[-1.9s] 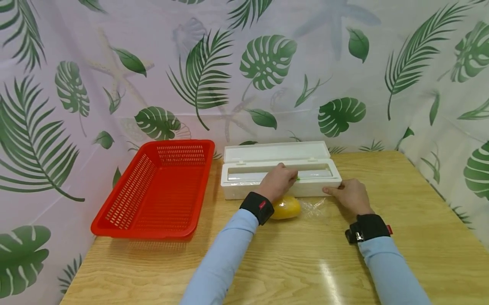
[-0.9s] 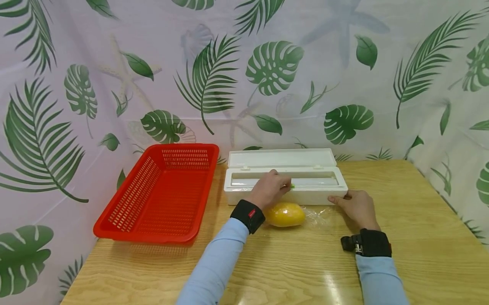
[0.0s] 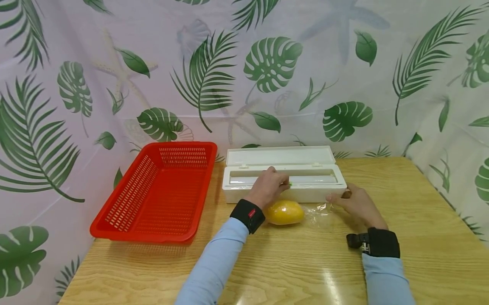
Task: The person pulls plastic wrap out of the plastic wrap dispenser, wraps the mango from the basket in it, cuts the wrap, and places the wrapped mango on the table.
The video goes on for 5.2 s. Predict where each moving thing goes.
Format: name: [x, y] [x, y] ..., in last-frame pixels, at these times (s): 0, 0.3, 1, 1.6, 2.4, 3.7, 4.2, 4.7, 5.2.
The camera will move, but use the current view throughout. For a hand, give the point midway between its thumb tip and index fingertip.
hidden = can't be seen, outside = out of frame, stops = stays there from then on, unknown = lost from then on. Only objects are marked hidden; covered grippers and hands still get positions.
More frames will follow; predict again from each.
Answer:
clear plastic wrap sheet: [306, 210] [299, 211] [299, 211] [290, 209] [290, 216] stops
left hand: [293, 184] [292, 184] [292, 184] [291, 185] [289, 184] [281, 183] [261, 183] [258, 181] [255, 182]
right hand: [332, 187] [339, 181] [323, 180] [316, 184] stops

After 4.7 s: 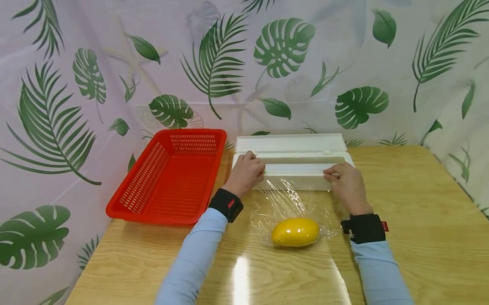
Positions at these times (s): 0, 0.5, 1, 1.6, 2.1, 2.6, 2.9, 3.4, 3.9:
yellow mango: [296, 232] [296, 232] [296, 232] [296, 232] [296, 232] [296, 232] [296, 232] [293, 222] [293, 223]
left hand: [267, 170] [264, 171] [257, 170] [251, 169] [245, 170] [243, 173] [247, 176] [299, 228] [295, 233]

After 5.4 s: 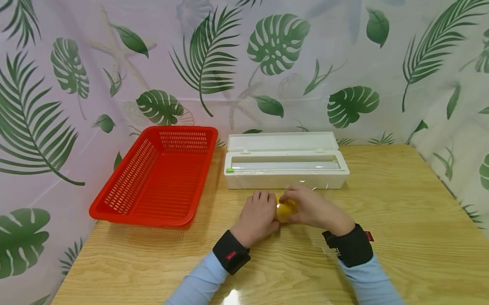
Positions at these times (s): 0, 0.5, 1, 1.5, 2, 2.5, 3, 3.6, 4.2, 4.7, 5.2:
yellow mango: [283, 211] [277, 203] [280, 202] [282, 205] [282, 202] [280, 207] [280, 202] [277, 199] [276, 194] [275, 190] [274, 188]
clear plastic wrap sheet: [286, 206] [281, 201] [281, 201] [283, 204] [283, 201] [281, 206] [283, 201] [278, 199] [277, 194] [275, 191] [275, 188]
left hand: [280, 204] [278, 201] [277, 199] [278, 202] [278, 199] [273, 201] [283, 199] [281, 195] [271, 188] [271, 180] [268, 181]
right hand: [288, 206] [286, 198] [288, 198] [289, 200] [291, 199] [290, 201] [289, 192] [283, 196] [286, 192] [286, 189] [286, 186]

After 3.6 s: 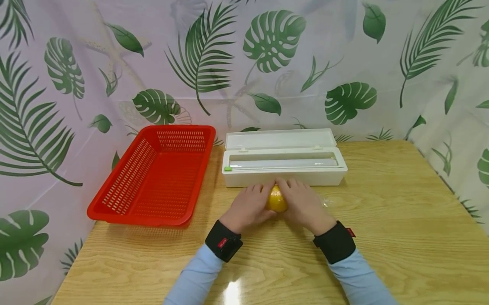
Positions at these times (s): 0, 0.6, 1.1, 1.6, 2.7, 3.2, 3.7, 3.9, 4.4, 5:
yellow mango: [276, 197] [275, 192] [273, 189] [272, 186] [279, 191] [275, 192] [277, 195] [274, 195] [271, 194] [270, 192]
clear plastic wrap sheet: [277, 197] [275, 192] [273, 189] [272, 186] [279, 191] [275, 192] [277, 195] [274, 195] [271, 194] [270, 192]
left hand: [279, 193] [269, 186] [269, 178] [266, 179] [272, 178] [272, 190] [273, 186] [272, 190] [269, 194] [271, 189]
right hand: [281, 194] [284, 190] [284, 187] [284, 184] [286, 190] [285, 188] [286, 194] [285, 194] [282, 189] [281, 185]

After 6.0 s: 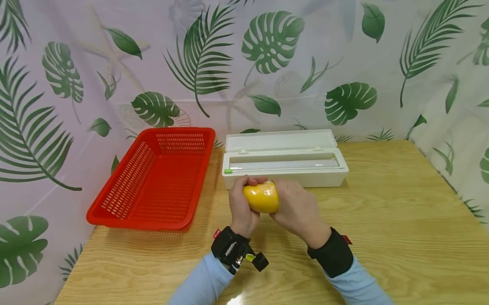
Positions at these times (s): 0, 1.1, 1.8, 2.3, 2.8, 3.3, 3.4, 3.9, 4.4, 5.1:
yellow mango: [264, 197] [259, 188] [262, 190] [268, 184] [273, 192] [269, 192] [270, 192] stops
clear plastic wrap sheet: [264, 197] [260, 188] [265, 192] [269, 186] [275, 192] [270, 192] [271, 192] stops
left hand: [258, 177] [256, 170] [262, 173] [266, 168] [276, 189] [271, 186] stops
right hand: [277, 194] [271, 189] [272, 202] [279, 198] [286, 201] [281, 199] [282, 196] [282, 186] [279, 177] [273, 185]

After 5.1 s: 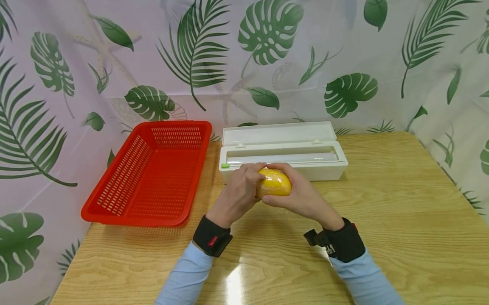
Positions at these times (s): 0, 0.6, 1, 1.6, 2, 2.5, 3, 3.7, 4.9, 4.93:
yellow mango: [271, 184] [268, 191] [266, 190] [267, 183] [270, 182] [276, 182] [280, 185] [282, 185] [285, 188] [285, 189]
clear plastic wrap sheet: [272, 184] [268, 191] [266, 190] [267, 183] [270, 182] [276, 182] [279, 185] [282, 185] [285, 188] [285, 189]
left hand: [269, 180] [274, 183] [269, 190] [267, 185] [269, 184] [275, 183] [281, 185] [282, 184] [285, 188] [285, 187]
right hand: [271, 180] [273, 189] [274, 187] [280, 178] [279, 178] [280, 166] [283, 168] [290, 166] [298, 168] [298, 167]

